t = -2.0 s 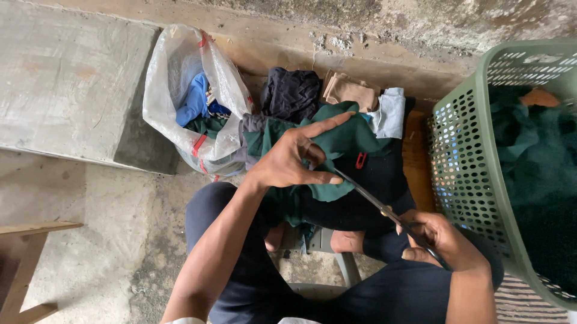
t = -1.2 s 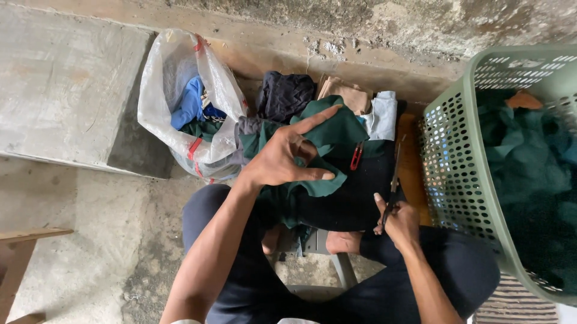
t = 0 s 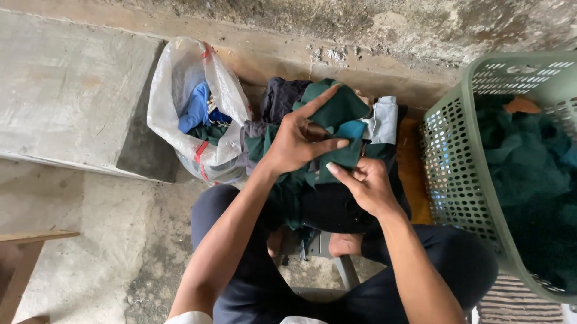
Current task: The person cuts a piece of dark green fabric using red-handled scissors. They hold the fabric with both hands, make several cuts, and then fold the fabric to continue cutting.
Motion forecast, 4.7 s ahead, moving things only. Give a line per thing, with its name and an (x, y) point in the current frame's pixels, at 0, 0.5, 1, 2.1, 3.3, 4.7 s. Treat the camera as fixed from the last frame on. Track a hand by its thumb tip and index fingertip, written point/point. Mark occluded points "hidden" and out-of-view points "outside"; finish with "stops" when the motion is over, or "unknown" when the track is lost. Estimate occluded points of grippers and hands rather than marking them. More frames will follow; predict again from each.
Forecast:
dark green fabric strip: (337, 131) (371, 153) (391, 143) (335, 145) (328, 165) (333, 158)
left hand: (343, 144)/(336, 92) (353, 145)/(348, 149) (350, 179)/(351, 172) (347, 142)/(323, 149) (340, 179)/(329, 168) (309, 107)/(330, 119)
right hand: (335, 171)/(333, 163) (386, 126)/(381, 123) (443, 99)/(441, 111) (384, 142)/(412, 124) (341, 198)/(331, 169) (341, 179)/(334, 175)

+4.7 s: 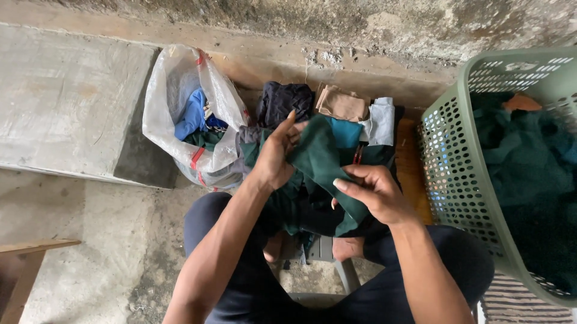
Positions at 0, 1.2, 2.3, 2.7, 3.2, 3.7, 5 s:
dark green fabric strip: (325, 164) (330, 166) (322, 142) (326, 142) (341, 152) (343, 155) (345, 156)
small red thread snips: (357, 157) (357, 157) (364, 145) (367, 145) (369, 165) stops
left hand: (299, 113)/(321, 124) (332, 152)/(332, 139) (330, 148)/(326, 123) (332, 155)/(323, 126) (349, 171)/(338, 141) (352, 174)/(343, 146) (353, 174)/(345, 148)
right hand: (333, 185)/(326, 181) (360, 133)/(351, 141) (365, 149)/(370, 151) (381, 158)/(369, 150) (369, 167)/(359, 160) (371, 168)/(363, 162) (371, 169)/(365, 163)

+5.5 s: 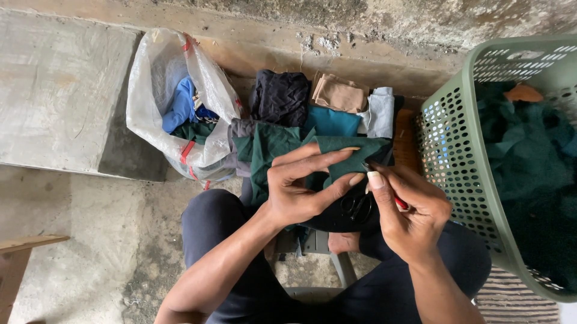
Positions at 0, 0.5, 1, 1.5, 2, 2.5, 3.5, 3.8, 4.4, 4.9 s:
small red thread snips: (388, 190) (389, 191) (388, 190) (390, 191) (391, 192) (391, 192) (392, 192) (392, 193) (390, 189) (400, 183)
left hand: (355, 179)/(346, 152) (356, 180)/(347, 153) (355, 179)/(345, 150) (357, 181)/(348, 154) (357, 182)/(348, 153) (357, 181)/(348, 153) (357, 183)/(348, 154) (357, 183)/(348, 154) (354, 181)/(344, 149) (361, 192)/(357, 154)
right hand: (375, 173)/(369, 167) (371, 171)/(367, 166) (377, 173)/(369, 170) (377, 175)/(369, 174) (375, 176)/(368, 173) (376, 176)/(369, 178) (373, 175)/(366, 180) (372, 176)/(366, 181) (379, 174)/(370, 175) (358, 181)/(361, 177)

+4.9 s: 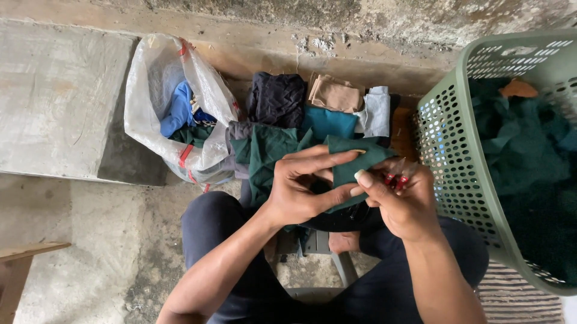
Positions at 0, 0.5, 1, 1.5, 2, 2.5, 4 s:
dark green fabric strip: (348, 166) (341, 162) (336, 158) (344, 166) (345, 170) (338, 168) (341, 165)
small red thread snips: (395, 181) (411, 189) (397, 187) (395, 186) (395, 187) (387, 185) (387, 191)
left hand: (357, 191)/(351, 153) (345, 180)/(337, 141) (341, 180)/(329, 130) (351, 181)/(336, 110) (357, 181)/(354, 149) (350, 177)/(341, 146) (357, 178)/(346, 145)
right hand: (353, 180)/(357, 176) (368, 186)/(370, 183) (350, 202)/(358, 172) (358, 179)/(368, 172) (357, 180)/(365, 170) (376, 168)/(359, 181) (371, 170)/(358, 173)

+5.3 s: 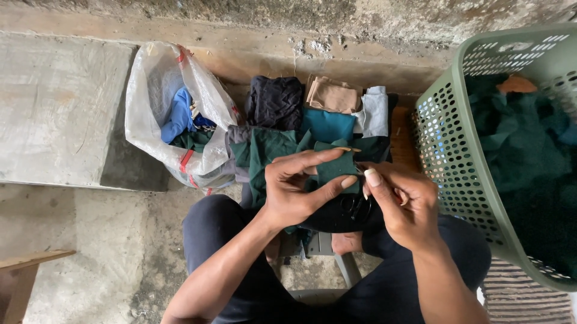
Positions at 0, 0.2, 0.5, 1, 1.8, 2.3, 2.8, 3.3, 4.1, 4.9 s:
small red thread snips: (384, 187) (389, 179) (395, 183) (399, 179) (387, 191) stops
left hand: (354, 180)/(342, 143) (358, 186)/(349, 148) (359, 189)/(353, 153) (356, 186)/(348, 148) (358, 188)/(344, 143) (360, 189)/(347, 144) (362, 192)/(348, 144) (364, 191)/(351, 144) (362, 190)/(347, 143) (352, 201)/(350, 148)
right hand: (369, 171)/(364, 196) (365, 173)/(368, 188) (359, 177)/(363, 172) (368, 173)/(373, 179) (363, 171)/(353, 178) (363, 171)/(354, 168) (362, 171)/(356, 169) (367, 171)/(361, 172) (366, 170)/(357, 172) (368, 178)/(360, 171)

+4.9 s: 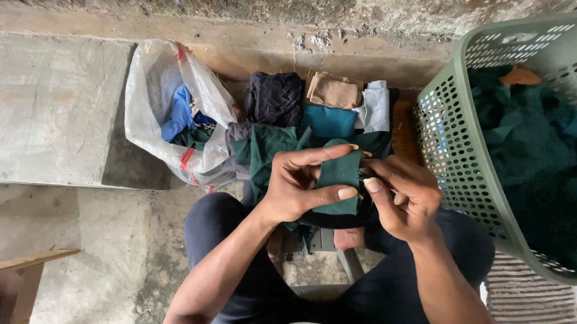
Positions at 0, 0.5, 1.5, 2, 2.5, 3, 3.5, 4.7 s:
dark green fabric strip: (338, 176) (338, 179) (339, 178) (336, 172) (336, 164) stops
left hand: (353, 198)/(350, 144) (351, 199)/(353, 148) (352, 201)/(353, 148) (346, 191)/(343, 143) (356, 178)/(337, 138) (357, 183)/(340, 145) stops
right hand: (369, 174)/(361, 167) (367, 178)/(358, 169) (366, 175)/(356, 172) (374, 171)/(362, 167) (365, 166)/(359, 189) (367, 166)/(355, 185) (368, 167)/(357, 184) (371, 167)/(370, 201)

